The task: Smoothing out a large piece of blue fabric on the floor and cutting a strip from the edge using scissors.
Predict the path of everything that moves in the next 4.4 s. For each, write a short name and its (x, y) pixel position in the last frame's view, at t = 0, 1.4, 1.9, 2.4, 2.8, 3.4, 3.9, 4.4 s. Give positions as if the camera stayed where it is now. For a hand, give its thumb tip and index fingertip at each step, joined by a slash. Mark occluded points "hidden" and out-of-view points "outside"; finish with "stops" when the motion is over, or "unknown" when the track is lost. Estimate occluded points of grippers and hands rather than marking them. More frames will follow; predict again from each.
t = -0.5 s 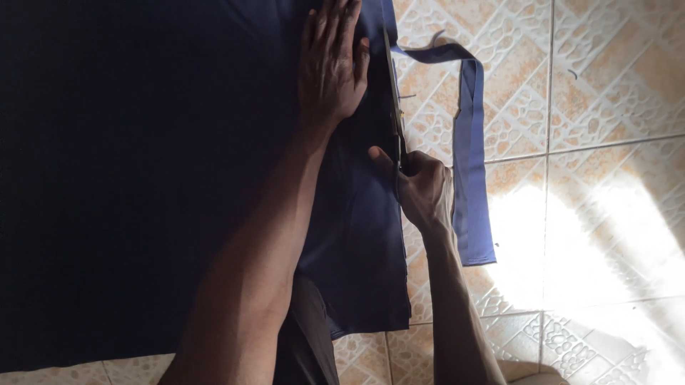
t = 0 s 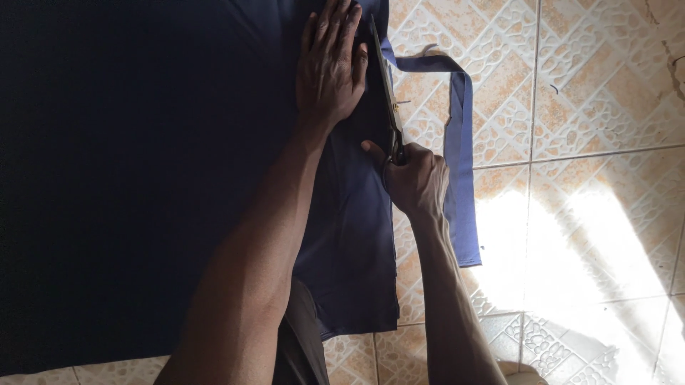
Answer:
large metal scissors: (393, 106) (396, 124) (397, 96) (390, 65) (387, 48) (386, 24) outside outside
left hand: (363, 44)/(359, 5) (364, 42)/(362, 5) (369, 44)/(362, 5) (367, 42)/(362, 2) (367, 41)/(362, 2) (366, 44)/(362, 1) (367, 44)/outside (365, 40)/outside
right hand: (365, 144)/(407, 176) (369, 161)/(409, 188) (369, 130)/(404, 158) (361, 96)/(404, 135) (357, 77)/(396, 119) (354, 55)/(398, 100) (347, 16)/(391, 62) (365, 23)/(366, 33)

